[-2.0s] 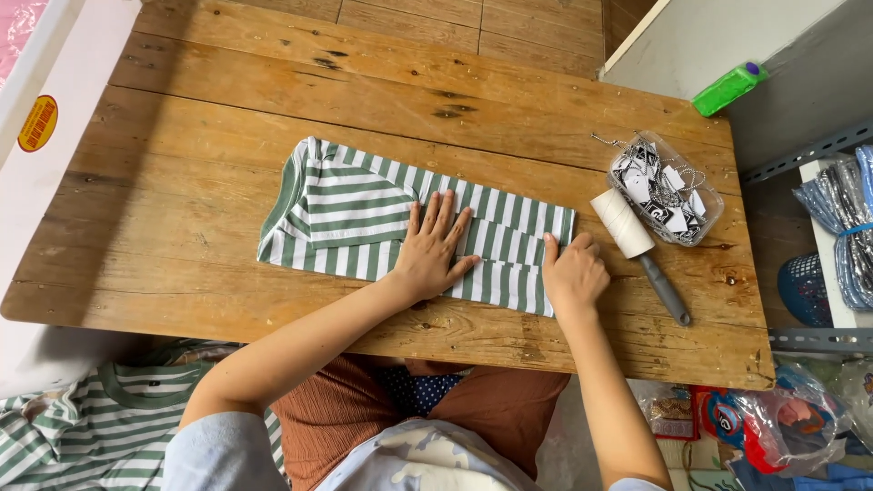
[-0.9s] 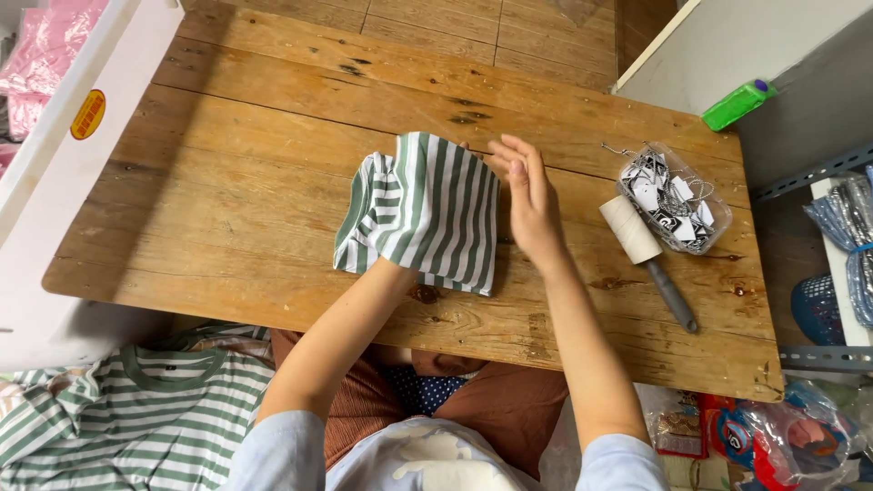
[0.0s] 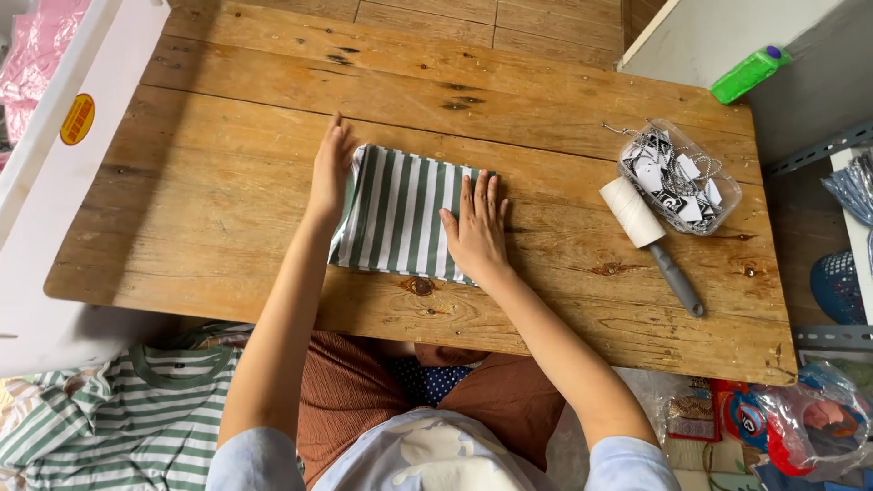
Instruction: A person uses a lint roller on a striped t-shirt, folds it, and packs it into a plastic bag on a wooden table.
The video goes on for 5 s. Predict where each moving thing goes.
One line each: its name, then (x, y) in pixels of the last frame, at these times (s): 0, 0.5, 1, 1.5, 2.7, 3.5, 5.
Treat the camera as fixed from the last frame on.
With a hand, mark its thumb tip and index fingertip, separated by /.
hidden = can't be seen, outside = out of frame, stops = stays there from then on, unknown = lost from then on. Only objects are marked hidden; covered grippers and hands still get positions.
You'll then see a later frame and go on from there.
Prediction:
green and white striped t-shirt: (412, 215) (418, 218) (420, 222) (434, 222) (453, 219) stops
left hand: (344, 135)/(345, 114) (433, 199)/(414, 160) (469, 260)/(455, 213) (441, 230)/(451, 241) (462, 155)/(456, 112) (479, 195)/(465, 151) (454, 166)/(454, 149)
right hand: (442, 207)/(465, 175) (442, 212)/(454, 173) (476, 213)/(499, 215) (475, 220)/(482, 207) (440, 248)/(451, 201) (722, 151)/(724, 137) (470, 145)/(464, 141)

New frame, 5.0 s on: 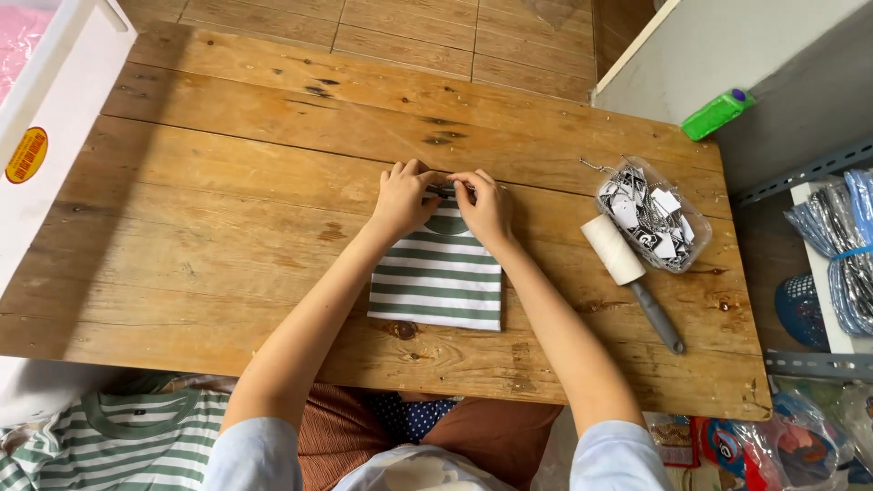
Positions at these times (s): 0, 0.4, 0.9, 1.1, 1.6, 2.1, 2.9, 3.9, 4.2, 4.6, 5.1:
right hand: (454, 186)/(449, 181) (459, 185)/(456, 183) (463, 185)/(458, 181) (462, 186)/(456, 181) (457, 184)/(453, 182) (459, 196)/(460, 193) stops

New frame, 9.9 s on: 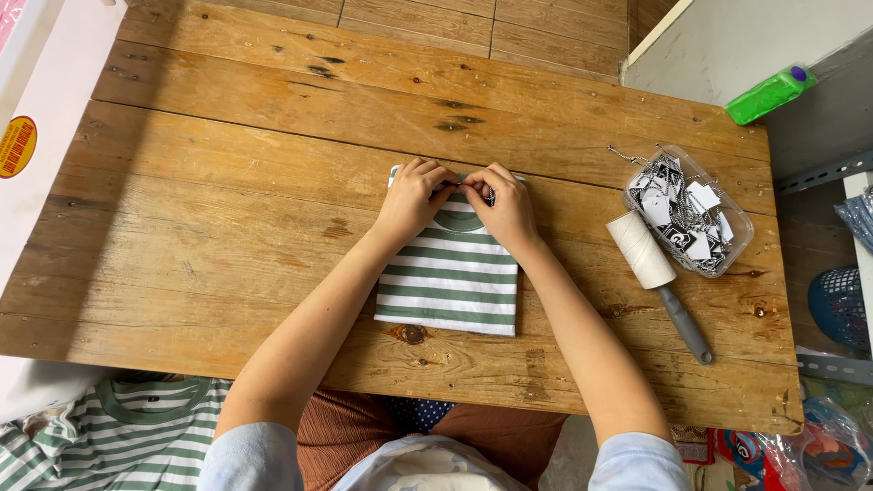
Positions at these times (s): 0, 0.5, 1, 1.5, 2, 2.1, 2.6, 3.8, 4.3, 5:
left hand: (451, 191)/(453, 185) (451, 190)/(454, 186) (451, 190)/(454, 185) (451, 192)/(455, 185) (452, 191)/(455, 182) (452, 191)/(455, 184) (452, 192)/(453, 185) (448, 188)/(449, 183) (429, 165)/(431, 163) (452, 186)/(458, 178)
right hand: (464, 189)/(466, 184) (462, 189)/(466, 184) (469, 191)/(469, 187) (467, 191)/(467, 187) (465, 188)/(465, 185) (464, 189)/(465, 185) (465, 191)/(467, 186) (461, 188)/(466, 186) (465, 187)/(466, 183) (661, 230)/(674, 224)

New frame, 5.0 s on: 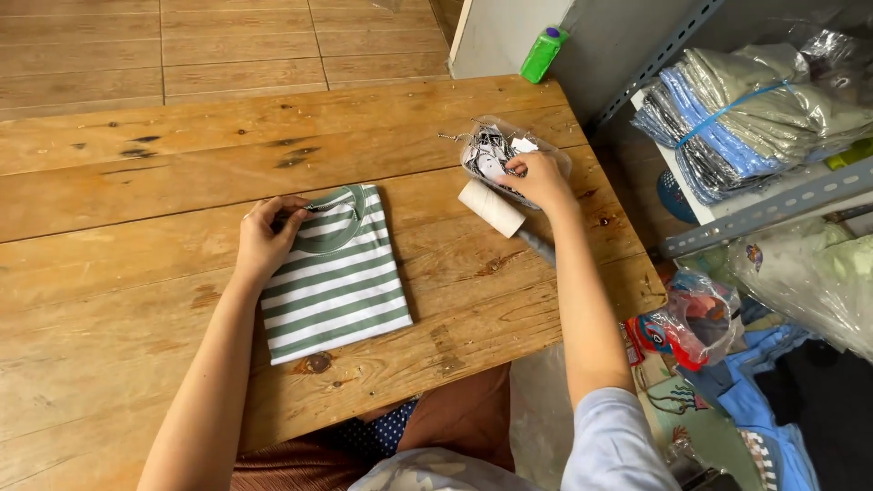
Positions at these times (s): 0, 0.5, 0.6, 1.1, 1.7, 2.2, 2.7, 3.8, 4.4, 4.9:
black and white hang tag with string: hidden (507, 165) (510, 162) (517, 166) (510, 164) (363, 209) (311, 220) (311, 224) stops
right hand: (500, 182)/(508, 173) (517, 169)/(517, 166) (521, 166)/(521, 164) (529, 160)/(521, 160) (514, 178)/(512, 170) (349, 198)/(335, 194) (314, 229)/(298, 221) (316, 211)/(310, 212) (318, 212)/(317, 210) (348, 216)/(345, 218)

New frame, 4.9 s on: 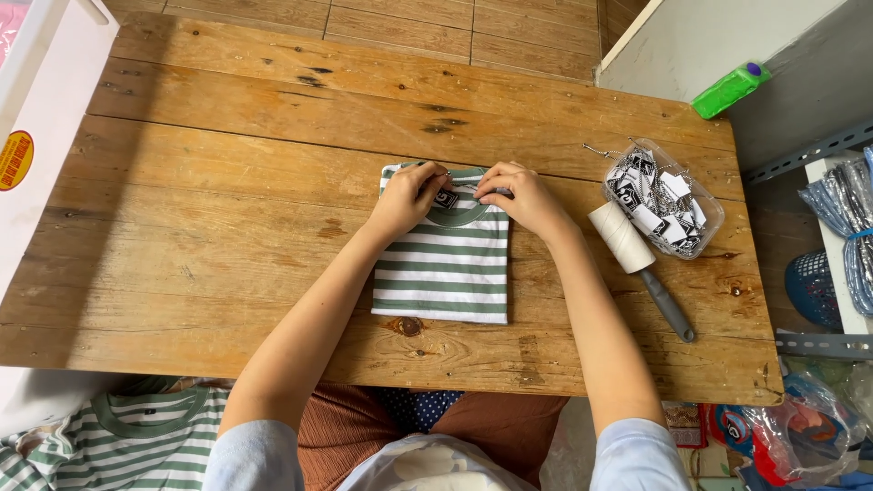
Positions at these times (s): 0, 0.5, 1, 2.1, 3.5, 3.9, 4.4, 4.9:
right hand: (484, 199)/(480, 199) (460, 182)/(460, 172) (457, 186)/(454, 182) (457, 193)/(455, 186) (459, 186)/(458, 185) (468, 190)/(471, 189) (460, 191)/(464, 187) (459, 184)/(458, 180)

